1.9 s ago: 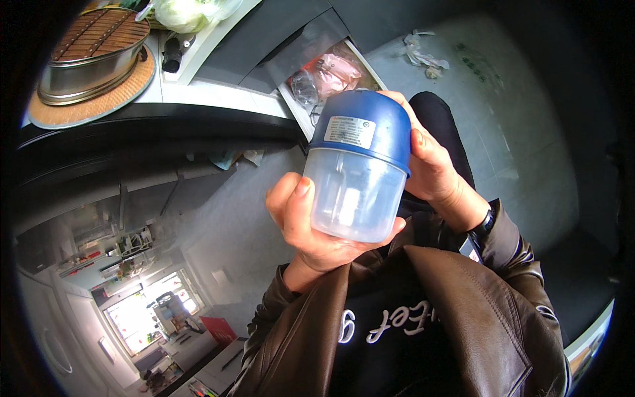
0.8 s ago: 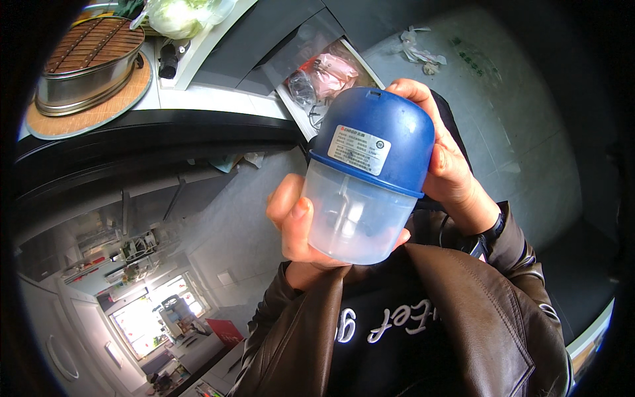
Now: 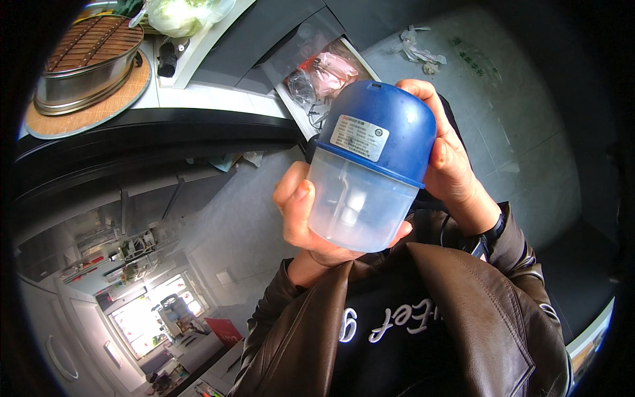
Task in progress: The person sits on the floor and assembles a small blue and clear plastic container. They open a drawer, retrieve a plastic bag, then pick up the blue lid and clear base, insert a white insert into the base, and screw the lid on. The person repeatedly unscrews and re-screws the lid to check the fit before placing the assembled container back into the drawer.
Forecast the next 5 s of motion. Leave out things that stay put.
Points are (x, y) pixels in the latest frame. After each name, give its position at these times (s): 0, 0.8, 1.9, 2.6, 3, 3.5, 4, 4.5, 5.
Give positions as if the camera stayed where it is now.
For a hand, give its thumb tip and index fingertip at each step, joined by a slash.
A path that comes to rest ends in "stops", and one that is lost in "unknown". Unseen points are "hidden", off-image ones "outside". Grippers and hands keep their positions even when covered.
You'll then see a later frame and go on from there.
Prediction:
blue domed chopper lid: (380, 127) (380, 125) (377, 129) (366, 148) (370, 141) (372, 140) (391, 123) (394, 116) (404, 102)
clear plastic chopper cup: (359, 202) (359, 198) (341, 189) (322, 184) (329, 188) (329, 182) (344, 170) (353, 164) (363, 153)
white blade insert: (353, 207) (352, 202) hidden hidden hidden hidden hidden (349, 167) (357, 156)
left hand: (405, 224)/(302, 194) (410, 223)/(297, 176) (393, 205)/(297, 144) (386, 203)/(304, 141) (391, 201)/(307, 134) (383, 197)/(302, 135) (379, 193)/(310, 122) (386, 194)/(315, 120) (397, 191)/(313, 118)
right hand: (438, 152)/(388, 90) (435, 151)/(397, 85) (405, 184)/(412, 73) (378, 215)/(395, 119) (382, 206)/(395, 114) (385, 203)/(395, 107) (410, 180)/(416, 89) (420, 154)/(416, 82) (437, 129)/(422, 73)

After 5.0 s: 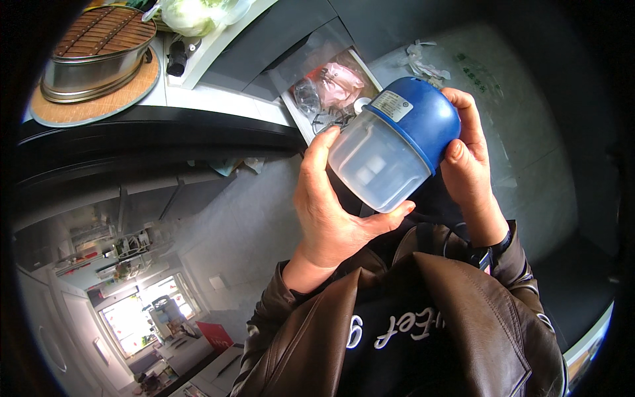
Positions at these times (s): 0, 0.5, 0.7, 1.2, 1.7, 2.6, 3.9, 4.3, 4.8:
blue domed chopper lid: (419, 119) (417, 116) (416, 117) (414, 115) (412, 115) (377, 145) (377, 143) (378, 148) (380, 151)
clear plastic chopper cup: (377, 166) (377, 162) (376, 161) (377, 160) (375, 157) (342, 176) (346, 173) (347, 176) (349, 179)
right hand: (450, 147)/(435, 91) (448, 141)/(436, 90) (447, 138)/(435, 92) (446, 133)/(432, 96) (438, 135)/(433, 90) (379, 198)/(389, 98) (383, 180)/(387, 109) (384, 188)/(381, 132) (386, 190)/(390, 124)

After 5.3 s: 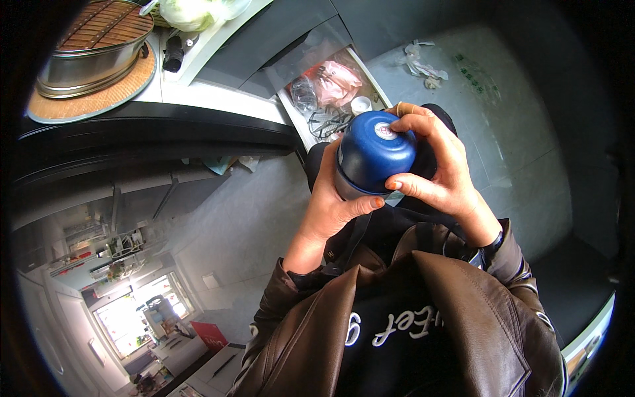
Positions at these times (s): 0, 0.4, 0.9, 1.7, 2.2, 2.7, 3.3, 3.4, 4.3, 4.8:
blue domed chopper lid: (378, 150) (379, 152) (386, 145) (390, 140) stops
clear plastic chopper cup: (349, 189) (350, 190) (375, 187) (384, 180) (384, 182) (382, 185) (386, 183) (386, 183) (387, 185) (383, 180)
left hand: (383, 204)/(350, 136) (385, 206)/(352, 138) (386, 188)/(367, 145) (375, 156)/(387, 157) (376, 157)/(387, 156) (375, 164)/(378, 147) (367, 149)/(379, 149) (366, 148)/(379, 150) (371, 150)/(380, 151) (387, 167)/(375, 145)
right hand: (387, 191)/(396, 125) (386, 190)/(393, 130) (393, 163)/(401, 123) (399, 132)/(399, 126) (400, 133)/(399, 124) (404, 139)/(398, 119) (415, 130)/(401, 114) (414, 130)/(401, 115) (412, 134)/(401, 116) (401, 148)/(399, 119)

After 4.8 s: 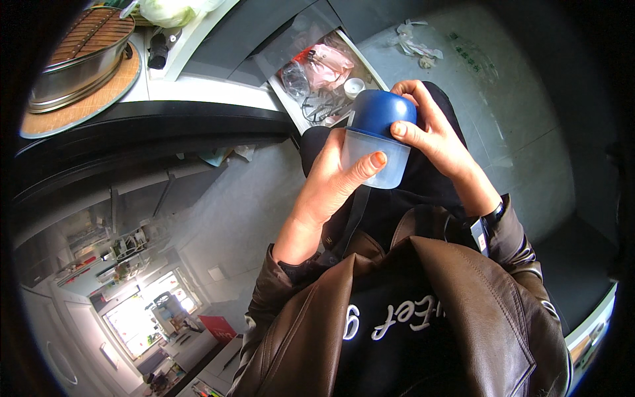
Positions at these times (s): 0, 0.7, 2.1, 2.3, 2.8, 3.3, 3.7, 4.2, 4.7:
blue domed chopper lid: (384, 115) (387, 113) (398, 101) (401, 100) (380, 116) (385, 116) (381, 117) (392, 105) (397, 108)
clear plastic chopper cup: (376, 162) (372, 167) (366, 175) (366, 176) (367, 164) (373, 161) (369, 160) (372, 142) (360, 158)
left hand: (379, 148)/(367, 126) (378, 163)/(367, 136) (383, 198)/(352, 123) (382, 200)/(350, 124) (372, 156)/(356, 127) (374, 147)/(360, 121) (367, 139)/(358, 120) (383, 149)/(353, 112) (361, 169)/(343, 116)
right hand: (393, 127)/(390, 97) (410, 95)/(390, 95) (428, 102)/(400, 74) (433, 107)/(403, 71) (388, 136)/(377, 85) (390, 126)/(378, 93) (386, 134)/(376, 94) (391, 120)/(390, 84) (425, 96)/(394, 84)

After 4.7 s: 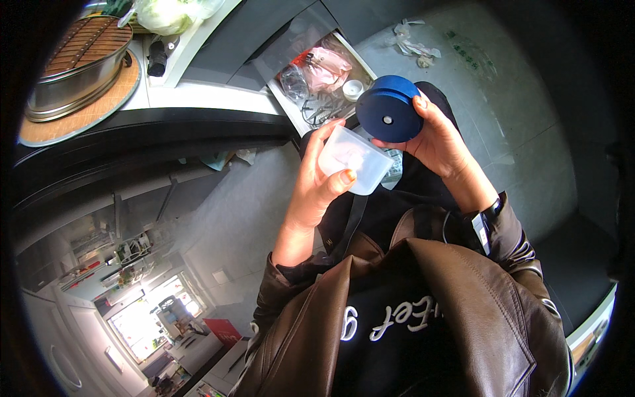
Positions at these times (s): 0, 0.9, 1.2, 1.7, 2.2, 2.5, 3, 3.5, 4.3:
blue domed chopper lid: (390, 109) (389, 111) (388, 110) (387, 108) (379, 107) (382, 111) (361, 142) (354, 150) (348, 154)
clear plastic chopper cup: (354, 161) (338, 170) (338, 170) (313, 187) (337, 179) (363, 175) (344, 194) (330, 215) (330, 215)
white blade insert: (350, 159) (345, 174) (348, 173) (349, 172) (366, 171) (370, 180) (354, 194) (352, 203) (352, 204)
left hand: (355, 171)/(338, 120) (356, 224)/(317, 120) (363, 222)/(316, 117) (370, 209)/(304, 137) (381, 208)/(339, 134) (377, 216)/(351, 139) (362, 220)/(345, 169) (351, 207)/(351, 195) (353, 207)/(351, 200)
right hand: (417, 96)/(387, 85) (419, 96)/(383, 89) (416, 96)/(382, 88) (416, 98)/(383, 88) (407, 104)/(376, 91) (402, 98)/(382, 95) (368, 130)/(362, 124) (359, 140)/(356, 133) (348, 153)/(351, 136)

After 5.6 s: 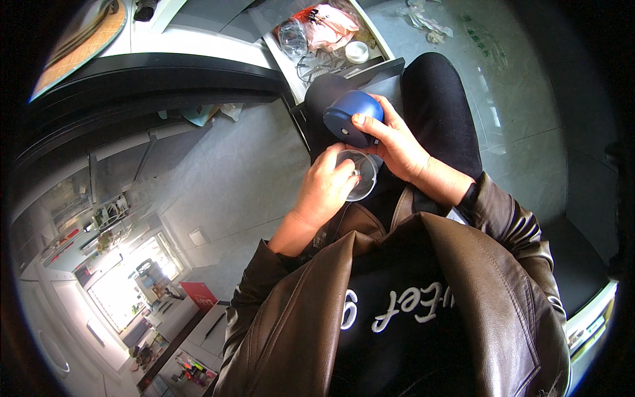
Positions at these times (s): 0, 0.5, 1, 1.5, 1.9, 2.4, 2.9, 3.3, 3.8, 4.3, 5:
blue domed chopper lid: (353, 118) (353, 120) (353, 121) (351, 124) (350, 126) stops
left hand: (358, 178)/(351, 168) (355, 179)/(349, 171) (352, 182)/(354, 171) (351, 184)/(354, 174) (353, 188)/(349, 178) (353, 188)/(346, 180) (355, 188)/(349, 180) (357, 188)/(352, 178) (361, 186)/(353, 177) (363, 188)/(354, 179) (358, 200)/(336, 148)
right hand: (355, 117)/(358, 99) (354, 118)/(356, 100) (355, 118)/(357, 101) (353, 121)/(355, 104) (352, 123)/(354, 107) (349, 125)/(353, 107) (351, 126)/(354, 109) (355, 127)/(358, 109) (357, 128)/(357, 112) (358, 133)/(358, 112) (355, 127)/(356, 110)

